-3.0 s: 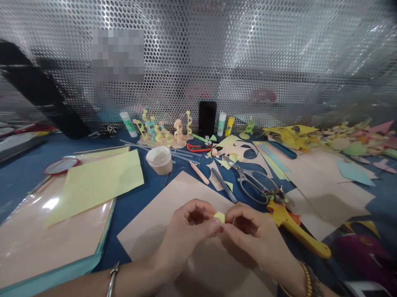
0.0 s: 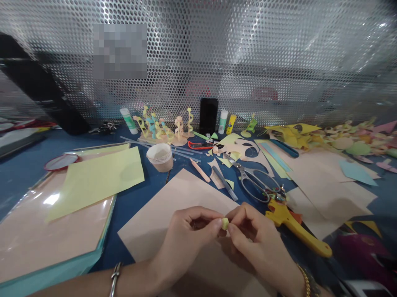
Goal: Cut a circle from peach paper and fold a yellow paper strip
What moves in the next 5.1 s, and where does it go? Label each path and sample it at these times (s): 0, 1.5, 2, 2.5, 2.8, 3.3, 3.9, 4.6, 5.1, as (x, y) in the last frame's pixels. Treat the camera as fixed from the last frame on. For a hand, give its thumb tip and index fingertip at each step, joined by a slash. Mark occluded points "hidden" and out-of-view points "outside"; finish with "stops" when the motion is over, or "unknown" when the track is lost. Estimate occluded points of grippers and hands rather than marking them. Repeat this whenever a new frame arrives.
small yellow folded paper star: (225, 223) (224, 218) (223, 219) (223, 218) (223, 219) (222, 215) (222, 215) (222, 217) (222, 219)
left hand: (222, 221)/(225, 222) (220, 218)/(223, 220) (220, 216)/(222, 219) (220, 216)/(223, 216) (220, 216)/(223, 217) (221, 221)/(223, 216) (221, 221)/(224, 211) (223, 223)/(227, 211) (224, 223)/(229, 212)
right hand: (227, 224)/(236, 233) (220, 221)/(223, 233) (220, 222)/(223, 232) (221, 219)/(223, 230) (221, 221)/(223, 233) (223, 216)/(226, 229) (225, 213)/(226, 225) (228, 217)/(224, 219) (231, 218)/(226, 222)

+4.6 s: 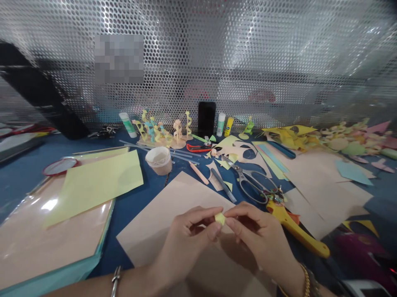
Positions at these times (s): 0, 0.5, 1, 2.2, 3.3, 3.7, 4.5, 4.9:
left hand: (222, 225)/(225, 213) (222, 225)/(227, 214) (222, 226)/(228, 215) (222, 224)/(227, 212) (225, 228)/(222, 212) (220, 223)/(225, 216) (222, 229)/(229, 213) (224, 231)/(232, 217)
right hand: (226, 218)/(223, 221) (229, 219)/(224, 224) (229, 221)/(225, 227) (229, 220)/(224, 221) (232, 225)/(229, 229) (232, 220)/(225, 219) (230, 222)/(226, 224) (232, 224)/(230, 229)

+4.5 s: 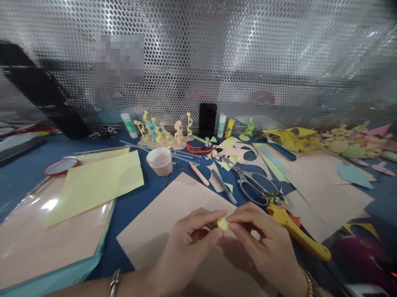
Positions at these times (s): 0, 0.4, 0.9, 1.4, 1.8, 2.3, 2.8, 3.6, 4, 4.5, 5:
left hand: (223, 231)/(230, 214) (225, 233)/(233, 219) (222, 226)/(228, 217) (226, 232)/(233, 217) (221, 229)/(231, 210) (223, 229)/(232, 208) (222, 229)/(229, 207) (225, 234)/(234, 216) (228, 236)/(219, 217) (224, 231)/(221, 224) (227, 234)/(225, 230)
right hand: (231, 224)/(227, 226) (233, 225)/(231, 231) (235, 227)/(230, 229) (231, 229)/(226, 229) (231, 224)/(225, 223) (229, 226)/(227, 225) (231, 226)/(228, 226) (234, 225)/(231, 234) (233, 227)/(232, 232) (232, 227)/(227, 227) (234, 229)/(230, 233)

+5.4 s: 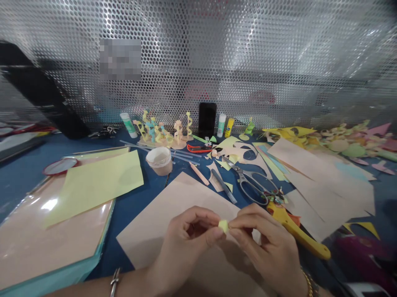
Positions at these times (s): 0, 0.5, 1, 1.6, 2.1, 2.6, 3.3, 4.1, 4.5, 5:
small yellow folded paper star: (223, 226) (225, 229) (227, 236) (226, 227) (224, 228) (225, 233) (225, 230) (225, 233) stops
left hand: (224, 229)/(219, 225) (224, 231)/(219, 228) (226, 236)/(222, 235) (225, 235)/(223, 227) (224, 235)/(220, 224) (227, 240)/(223, 232) (225, 234)/(223, 227) (226, 240)/(223, 234) (223, 237)/(222, 229) (224, 241)/(221, 232)
right hand: (233, 229)/(230, 230) (232, 228)/(229, 230) (233, 232)/(231, 241) (233, 228)/(229, 230) (229, 229)/(229, 230) (232, 233)/(230, 234) (233, 225)/(229, 226) (232, 231)/(229, 237) (229, 229)/(225, 229) (229, 234)/(228, 236)

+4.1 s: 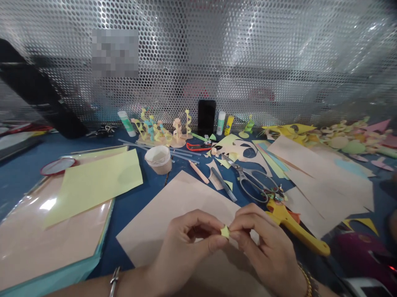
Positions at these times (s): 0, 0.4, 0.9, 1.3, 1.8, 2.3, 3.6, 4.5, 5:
left hand: (227, 239)/(223, 232) (223, 236)/(222, 227) (225, 239)/(222, 231) (223, 235)/(223, 226) (224, 234)/(223, 234) (228, 239)/(220, 225) (221, 227)/(220, 234) (225, 234)/(223, 224) (220, 231)/(219, 229)
right hand: (232, 229)/(230, 236) (229, 227)/(225, 228) (230, 232)/(229, 234) (231, 227)/(226, 226) (232, 229)/(229, 233) (236, 226)/(234, 233) (232, 229)/(230, 237) (235, 228)/(230, 227) (232, 226)/(230, 230)

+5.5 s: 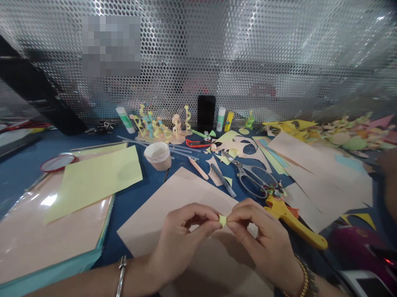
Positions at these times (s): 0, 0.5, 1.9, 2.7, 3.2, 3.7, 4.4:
left hand: (217, 223)/(219, 223) (217, 222)/(218, 225) (222, 226)/(223, 219) (220, 227)/(218, 222) (223, 231)/(222, 222) (222, 228)/(226, 221) (222, 219)/(219, 217)
right hand: (231, 222)/(229, 226) (232, 222)/(228, 225) (231, 223)/(225, 224) (233, 220)/(225, 217) (233, 220)/(230, 224) (232, 220)/(227, 222) (226, 220)/(223, 220)

